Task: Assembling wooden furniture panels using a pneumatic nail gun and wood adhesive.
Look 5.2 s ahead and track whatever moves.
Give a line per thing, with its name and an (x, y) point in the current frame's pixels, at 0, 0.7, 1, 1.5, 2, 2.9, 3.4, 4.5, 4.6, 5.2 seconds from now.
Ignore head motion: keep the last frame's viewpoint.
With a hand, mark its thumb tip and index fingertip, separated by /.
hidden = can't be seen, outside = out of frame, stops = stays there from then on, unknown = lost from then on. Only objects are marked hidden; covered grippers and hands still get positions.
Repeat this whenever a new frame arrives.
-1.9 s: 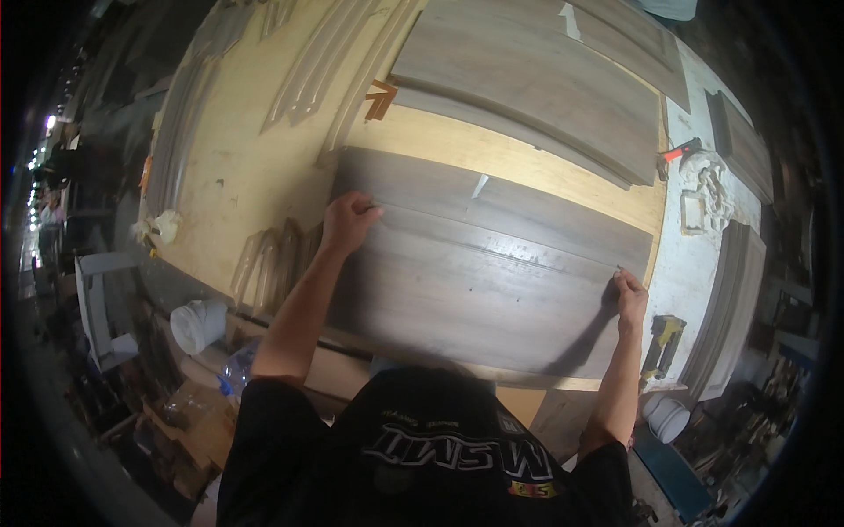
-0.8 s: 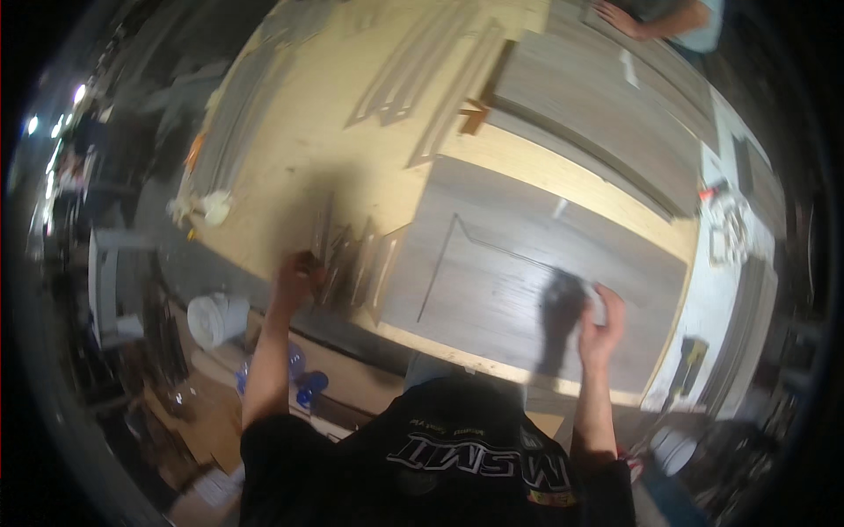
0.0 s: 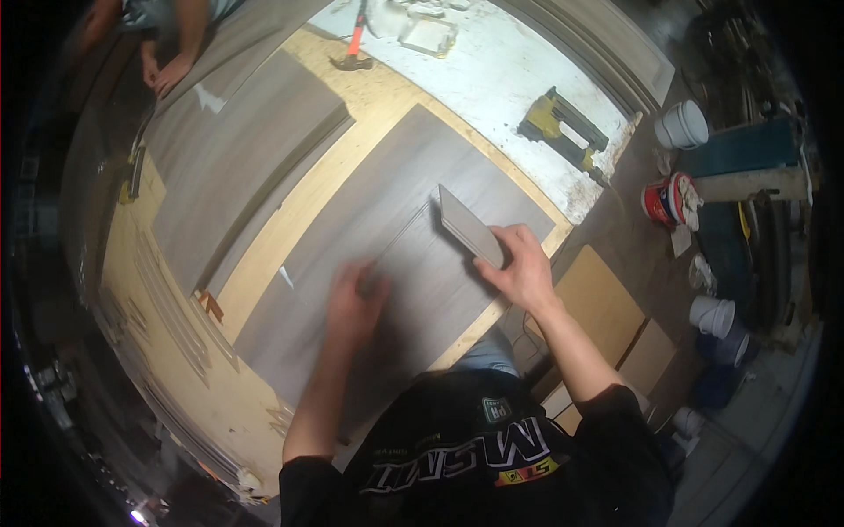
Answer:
short grey mitered trim strip: (472, 229) (447, 218) (449, 217) (455, 222) (453, 223) (458, 212) (464, 219) stops
long grey mitered trim strip: (169, 292) (169, 292) (169, 292) (169, 292) (169, 292) (169, 292) (169, 292) (190, 314) (211, 336) (434, 339)
left hand: (388, 283)/(377, 266) (412, 229)/(398, 200) (416, 233)/(402, 205) (421, 233)/(407, 204) (419, 237)/(407, 207) (400, 285)/(399, 256) outside (236, 344)/(241, 334) (276, 378)/(271, 362) (373, 440)/(361, 414)
right hand: (479, 263)/(491, 232) (441, 225)/(447, 192) (437, 219)/(444, 193) (440, 223)/(446, 193) (440, 223)/(446, 192) (457, 215)/(466, 189) (480, 262)/(483, 237) (396, 341)/(390, 314) (347, 361)/(339, 330) (438, 299)/(430, 285)

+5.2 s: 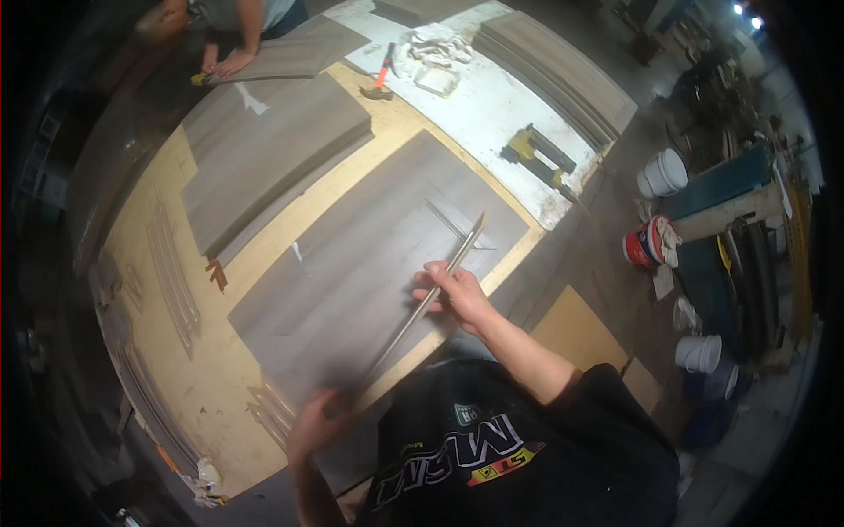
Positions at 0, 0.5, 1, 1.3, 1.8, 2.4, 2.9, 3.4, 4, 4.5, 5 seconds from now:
yellow pneumatic nail gun: (538, 155) (538, 155) (538, 155) (538, 155) (538, 155) (538, 155) (538, 155) (538, 155) (536, 153) (546, 166) (539, 314)
grey wood-grain door panel: (382, 298) (382, 298) (382, 298) (382, 298) (382, 298) (382, 298) (378, 304) (405, 304) (455, 272) (467, 267) (473, 272)
long grey mitered trim strip: (425, 306) (426, 319) (425, 315) (424, 315) (423, 315) (417, 317) (386, 271) stops
left hand: (353, 420)/(343, 393) (377, 365)/(373, 340) (389, 364)/(379, 337) (390, 361)/(380, 336) (388, 359)/(380, 334) (388, 360)/(380, 337) (310, 376)/(293, 375) (327, 380)/(314, 382) (481, 311)/(477, 271) (497, 284)/(506, 257) (495, 281)/(504, 254)
right hand: (431, 266)/(424, 266) (453, 279)/(446, 296) (464, 272)/(476, 285) (465, 272)/(477, 284) (465, 270)/(476, 286) (463, 270)/(473, 283) (466, 231)/(476, 200) (486, 252)/(490, 218) (534, 160)/(537, 139) (536, 170)/(542, 139) (546, 322)/(541, 293)

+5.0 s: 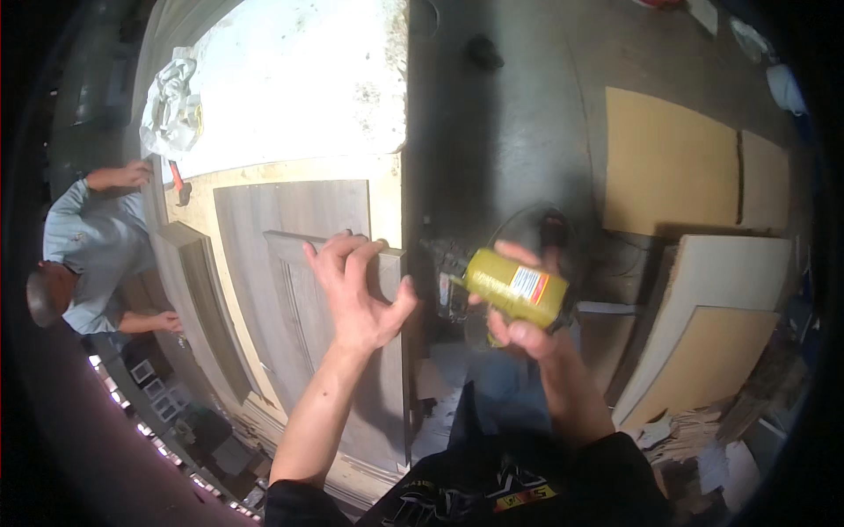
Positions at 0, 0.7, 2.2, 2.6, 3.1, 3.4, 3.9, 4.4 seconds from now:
yellow pneumatic nail gun: (512, 290) (472, 306) (543, 252) (461, 188) (315, 133) (299, 151) stops
grey wood-grain door panel: (336, 336) (336, 335) (334, 398) (330, 393) (338, 397) (339, 390) (341, 391) (346, 378)
left hand: (406, 285)/(379, 246) (399, 286)/(366, 249) (357, 311)/(322, 308) (358, 307)/(322, 304) (359, 305)/(327, 302) (359, 298)/(325, 295) (357, 300)/(323, 298) (381, 278)/(341, 273)
right hand: (508, 330)/(501, 238) (475, 343)/(453, 276) (531, 305)/(511, 211) (402, 297)/(363, 160) (300, 179)/(252, 171) (294, 200)/(248, 169) (433, 373)/(418, 339) (461, 353)/(445, 322)

